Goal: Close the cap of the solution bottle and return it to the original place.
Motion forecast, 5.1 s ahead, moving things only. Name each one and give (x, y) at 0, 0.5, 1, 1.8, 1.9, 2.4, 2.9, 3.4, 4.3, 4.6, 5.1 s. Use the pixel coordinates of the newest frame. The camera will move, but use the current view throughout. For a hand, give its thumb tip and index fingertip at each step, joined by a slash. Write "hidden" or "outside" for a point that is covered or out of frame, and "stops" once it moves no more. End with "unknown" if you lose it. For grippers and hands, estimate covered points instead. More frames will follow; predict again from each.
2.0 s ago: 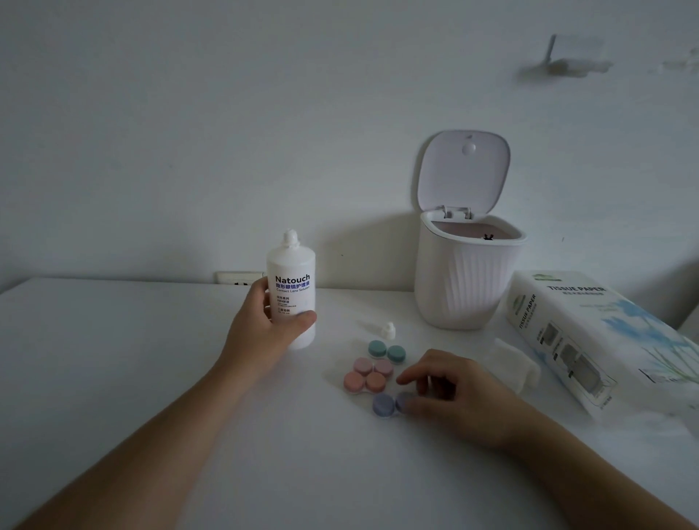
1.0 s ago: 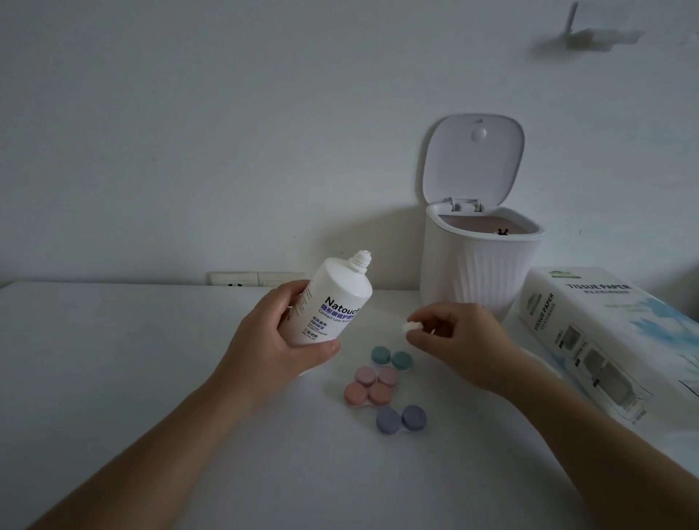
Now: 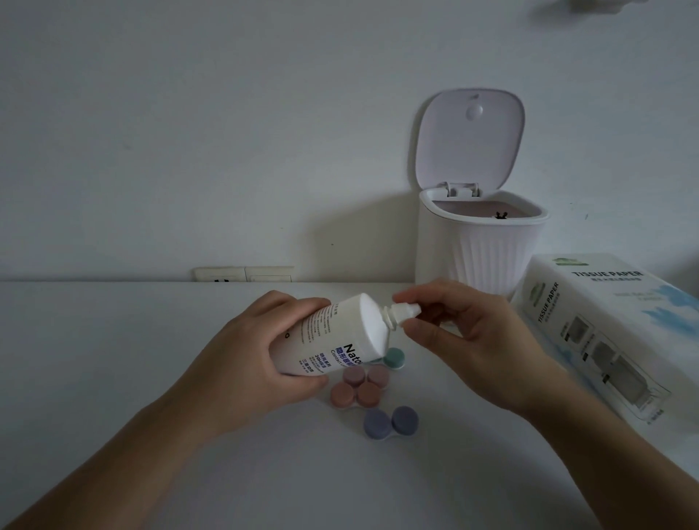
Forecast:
white Natouch solution bottle: (325, 338) (333, 346) (334, 349) (338, 353) (342, 352) (345, 342) (354, 350) (355, 345) (348, 289) (448, 435) (488, 387)
small white bottle cap: (404, 313) (408, 329) (408, 335) hidden hidden hidden hidden hidden (363, 150) (484, 155) (468, 259)
left hand: (321, 384)/(329, 305) (330, 388)/(338, 311) (329, 390)/(339, 312) (333, 388)/(343, 314) (335, 388)/(346, 315) (334, 381)/(342, 309) (357, 393)/(353, 312) (341, 366)/(342, 303) (308, 258)/(343, 268) (411, 424)/(442, 361) (246, 344)/(272, 332)
right hand: (405, 323)/(395, 302) (414, 300)/(431, 349) (412, 307)/(433, 355) (398, 318)/(423, 342) (395, 310)/(429, 342) (407, 298)/(440, 345) (415, 300)/(449, 346) (421, 305)/(454, 350) (338, 322)/(334, 284) (398, 429)/(375, 377) (501, 398)/(464, 371)

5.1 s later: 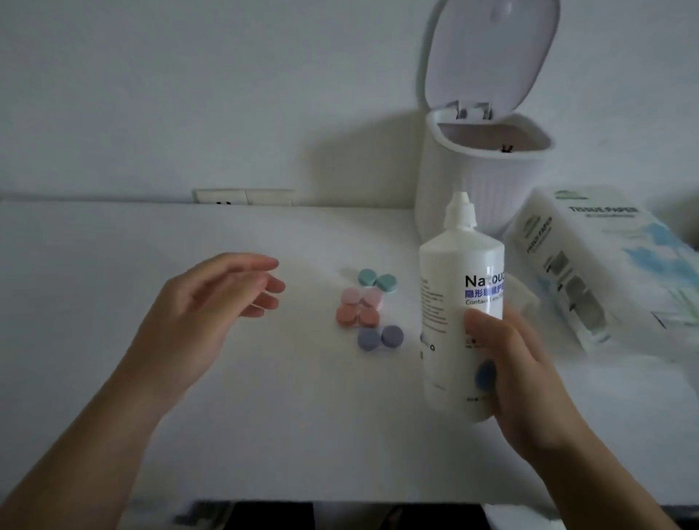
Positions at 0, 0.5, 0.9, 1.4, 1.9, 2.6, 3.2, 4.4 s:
white Natouch solution bottle: (462, 319) (564, 232) outside hidden hidden hidden hidden hidden
small white bottle cap: (460, 209) (527, 135) outside hidden hidden hidden hidden hidden
left hand: (254, 278)/(276, 266) (262, 190)/(282, 182) (318, 121)/(349, 116) (613, 130)/(614, 170) unknown
right hand: (470, 329)/(444, 305) (566, 206)/(528, 234) outside/(683, 179) unknown

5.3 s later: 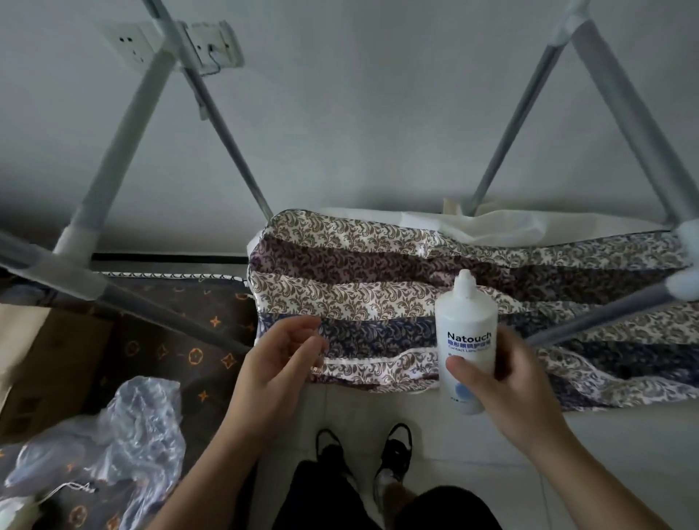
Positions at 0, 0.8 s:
white Natouch solution bottle: (466, 346) (424, 254)
small white bottle cap: (465, 282) (434, 245)
left hand: (317, 340)/(324, 323) (343, 281)/(347, 278)
right hand: (453, 366)/(461, 330) (411, 262)/(430, 241)

